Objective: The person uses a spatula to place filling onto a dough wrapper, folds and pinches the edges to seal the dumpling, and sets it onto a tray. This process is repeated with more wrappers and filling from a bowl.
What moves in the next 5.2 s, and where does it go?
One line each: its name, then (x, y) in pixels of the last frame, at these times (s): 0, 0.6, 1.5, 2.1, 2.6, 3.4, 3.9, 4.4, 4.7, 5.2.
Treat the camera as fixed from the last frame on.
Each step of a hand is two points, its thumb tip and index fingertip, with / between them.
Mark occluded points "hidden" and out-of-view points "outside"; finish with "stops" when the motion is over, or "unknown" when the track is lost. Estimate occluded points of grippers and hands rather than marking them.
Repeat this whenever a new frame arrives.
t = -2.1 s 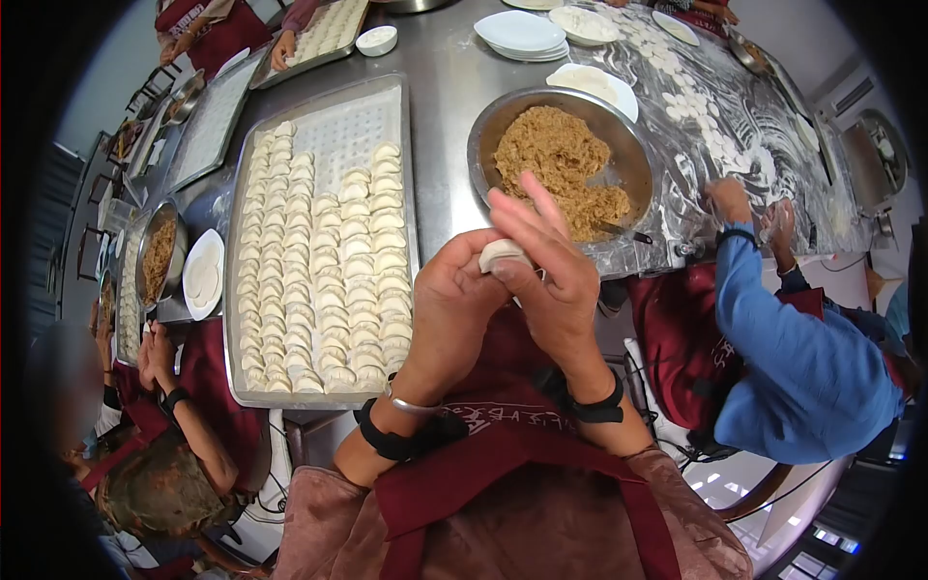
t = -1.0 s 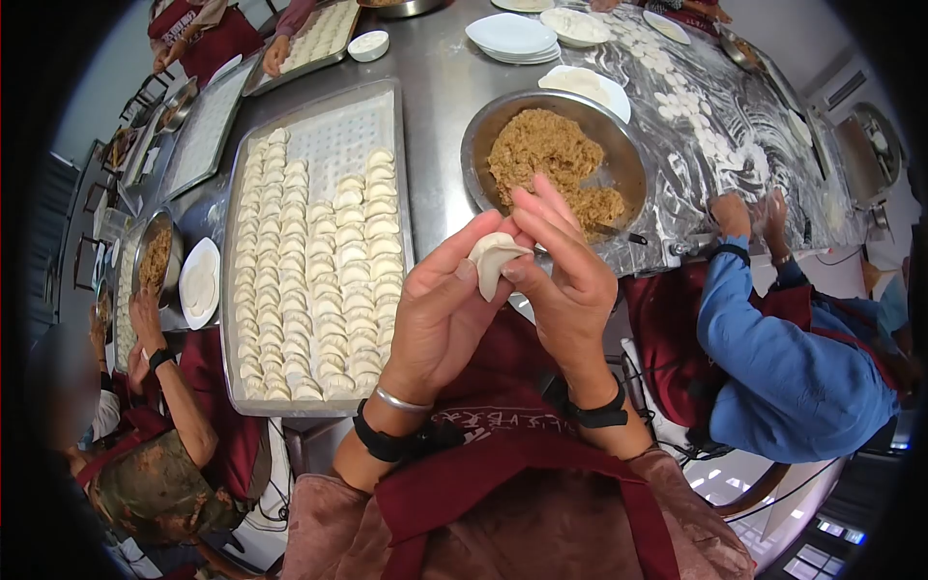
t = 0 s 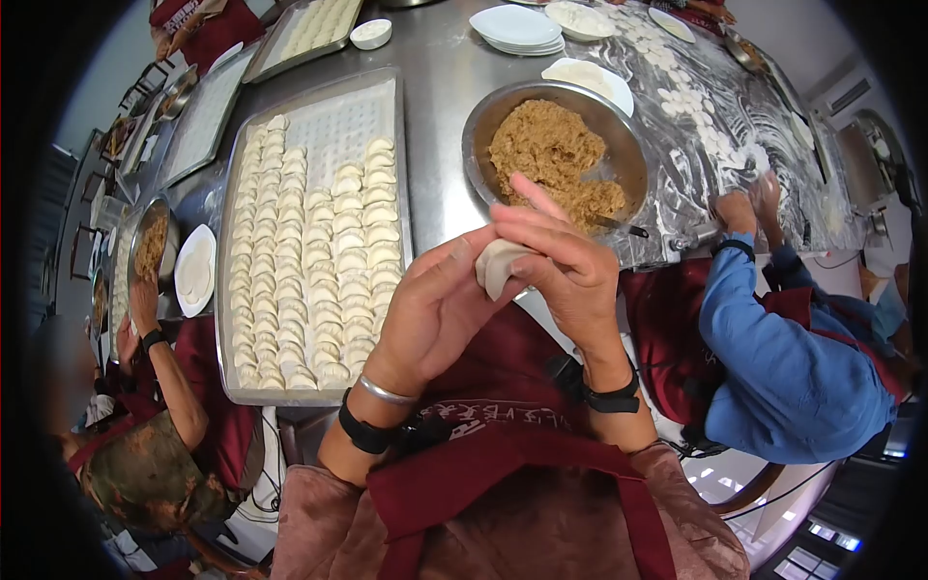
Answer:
crescent dumpling: (499, 265) (493, 277) (498, 268) (489, 280) (462, 298) (425, 302) hidden hidden hidden hidden
left hand: (459, 238)/(510, 224) (470, 238)/(524, 239) (493, 269)/(514, 242) (484, 279)/(507, 268) (466, 295)/(486, 290) (434, 296)/(459, 276) (405, 274)/(438, 272) (386, 279)/(420, 277) (380, 280)/(417, 269) (407, 286)/(438, 273)
right hand: (505, 264)/(501, 231) (502, 275)/(496, 257) (497, 261)/(492, 236) (482, 268)/(475, 251) (470, 279)/(458, 275) (447, 282)/(436, 267) (408, 284)/(409, 262) (387, 299)/(389, 259) (375, 325)/(375, 261) (401, 326)/(393, 254)

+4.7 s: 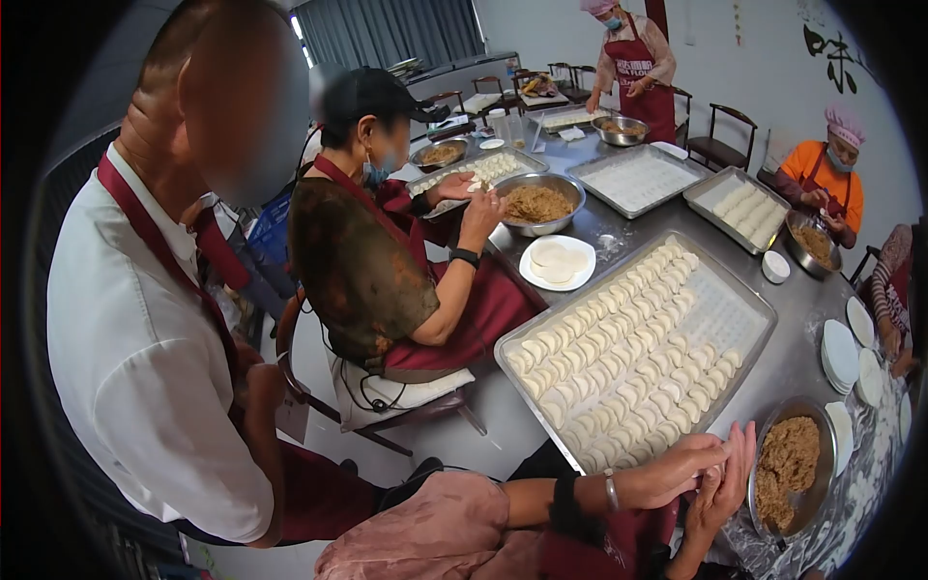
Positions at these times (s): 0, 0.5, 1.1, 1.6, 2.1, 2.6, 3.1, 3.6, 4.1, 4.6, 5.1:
crescent dumpling: hidden hidden (705, 396) (688, 330) (694, 323) (694, 336) stops
left hand: (726, 445)/(733, 457) (727, 460)/(732, 468) (706, 396)/(714, 386) (688, 334)/(696, 326) (692, 326)/(700, 325) (689, 333)/(699, 337) (688, 333)/(699, 336) (665, 278)/(674, 272) (555, 272)/(568, 264) stops
right hand: (718, 463)/(729, 433) (723, 475)/(735, 440) (717, 470)/(724, 457) (716, 465)/(718, 453) (718, 461)/(718, 452) stops

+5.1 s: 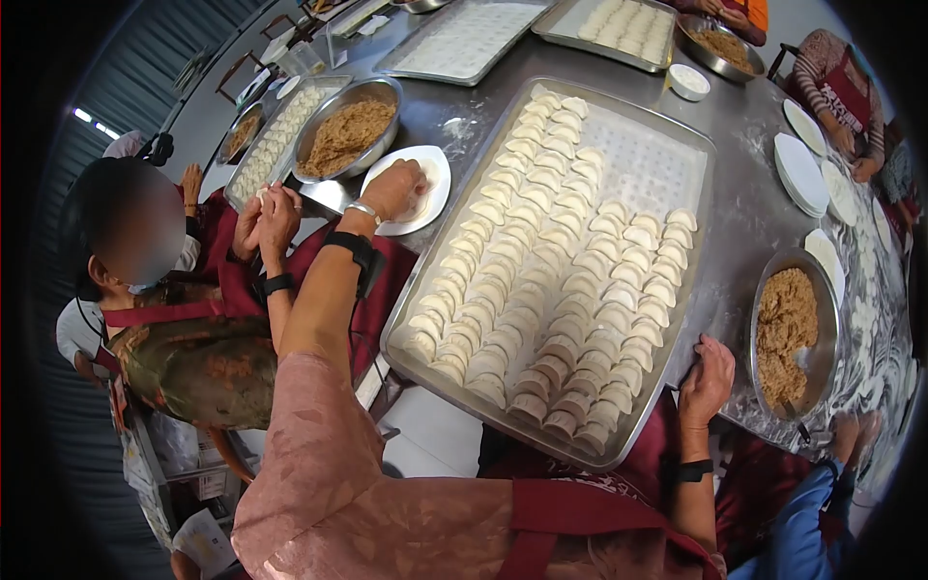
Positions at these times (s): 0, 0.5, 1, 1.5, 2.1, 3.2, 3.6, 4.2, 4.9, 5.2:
round dough wrapper: hidden hidden hidden (392, 176) (442, 203) (738, 442) (734, 445) (736, 443) (781, 389) (792, 390)
flat metal spatula: (798, 423) (798, 423) (798, 423) (798, 423) hidden (802, 421) (821, 411) (812, 373) (828, 395) (810, 413)
left hand: (408, 196)/(419, 188) (387, 169)/(389, 166) (378, 182)/(372, 183) (390, 180)/(384, 174) (435, 192)/(431, 180) (747, 431)/(752, 402) (744, 431)/(750, 413) (750, 425)/(752, 416) (791, 374)/(791, 367) (802, 355)/(811, 359)
right hand: (704, 366)/(703, 348) (704, 366)/(703, 348) (705, 365)/(703, 347) (705, 364)/(703, 346) (705, 366)/(704, 349) (804, 418)/(806, 411) (841, 409)/(836, 403) (828, 377)/(820, 373) (843, 421)/(837, 407) (819, 445)/(822, 431)

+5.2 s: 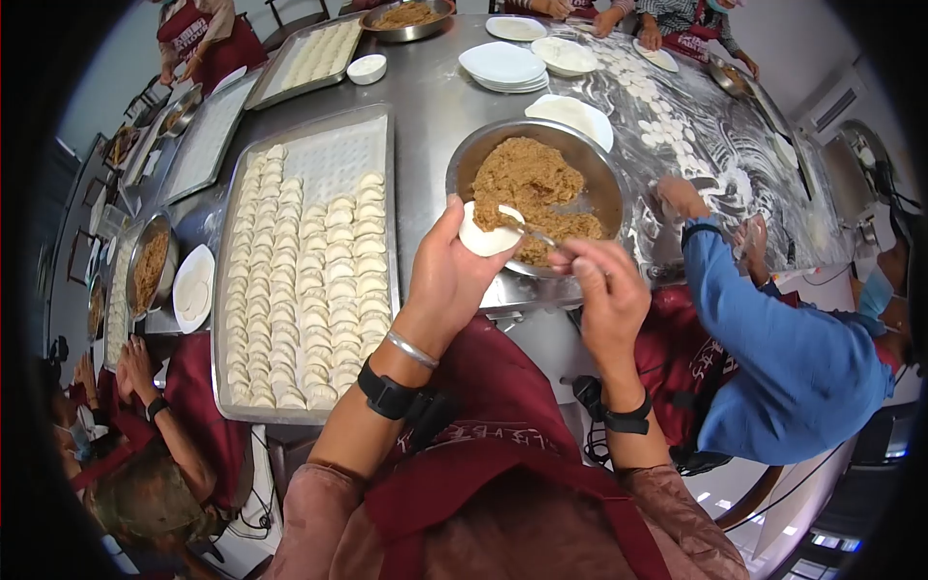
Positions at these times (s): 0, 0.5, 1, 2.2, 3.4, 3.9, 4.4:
round dough wrapper: (490, 231) (461, 242) (473, 259) (488, 289) (486, 300) (484, 292) (464, 267)
flat metal spatula: (534, 233) (524, 250) (529, 268) (550, 286) hidden hidden hidden
left hand: (453, 194)/(497, 190) (422, 212)/(464, 208) (425, 231)/(477, 229) (447, 248)/(501, 262) (454, 264)/(495, 269) (510, 303)/(515, 277) (467, 274)/(452, 237)
right hand: (583, 252)/(579, 238) (597, 258)/(577, 253) (588, 254)/(567, 253) (605, 271)/(584, 268) (507, 318)/(508, 303) (496, 290)/(487, 258) (491, 283)/(493, 256)

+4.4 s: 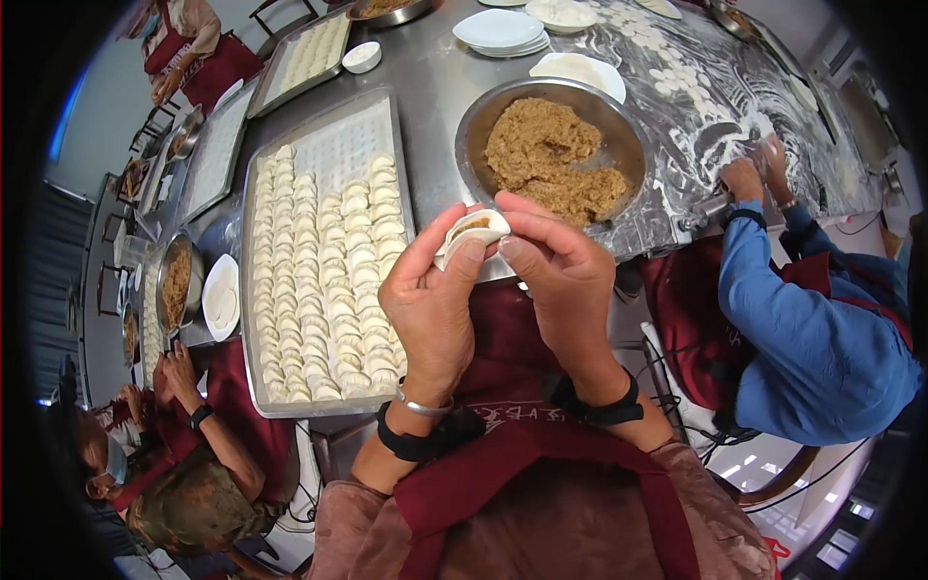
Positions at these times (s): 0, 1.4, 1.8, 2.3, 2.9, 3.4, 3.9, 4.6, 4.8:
round dough wrapper: (473, 233) (483, 252) (482, 262) (480, 272) (477, 251) (479, 263) (483, 269) (485, 278) (483, 279)
left hand: (476, 240)/(457, 204) (488, 262)/(484, 230) (482, 265)/(478, 227) (480, 285)/(480, 222) (478, 260)/(470, 215) (488, 273)/(480, 221) (498, 288)/(481, 225) (497, 294)/(483, 227) (505, 293)/(494, 237)
right hand: (504, 247)/(503, 218) (492, 257)/(498, 234) (492, 263)/(493, 239) (487, 275)/(480, 244) (491, 250)/(496, 237) (485, 266)/(485, 243) (482, 290)/(480, 253) (480, 291)/(487, 272) (482, 292)/(486, 272)

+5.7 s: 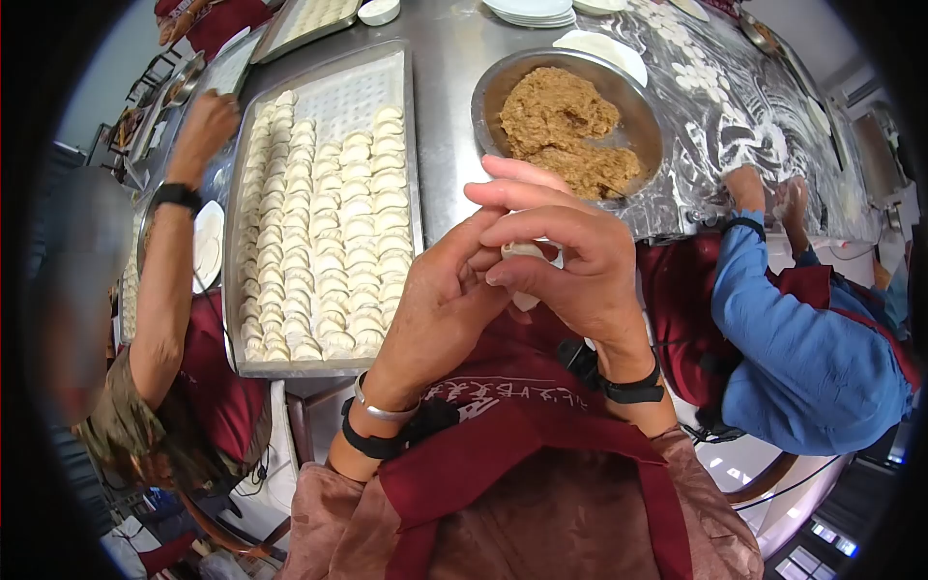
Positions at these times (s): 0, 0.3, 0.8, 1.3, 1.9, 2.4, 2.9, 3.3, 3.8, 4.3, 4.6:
round dough wrapper: (523, 267) (519, 284) (490, 245) (481, 230) (479, 224) (477, 224) (476, 234) (477, 252) (469, 269) (476, 247) (477, 266)
left hand: (530, 274)/(533, 233) (520, 271)/(521, 219) (497, 266)/(503, 218) (431, 217)/(484, 188) (435, 215)/(471, 175) (437, 209)/(480, 175) (429, 214)/(485, 182) (433, 215)/(489, 208) (438, 220)/(494, 223) (428, 229)/(491, 210) (428, 236)/(493, 226)
right hand: (493, 272)/(490, 235) (488, 285)/(493, 253) (467, 276)/(462, 217) (481, 228)/(477, 162) (483, 226)/(493, 186) (488, 205)/(492, 183) (481, 222)/(480, 196) (478, 251)/(475, 228) (479, 263)/(470, 246) (482, 237)/(477, 218) (481, 250)/(475, 234)

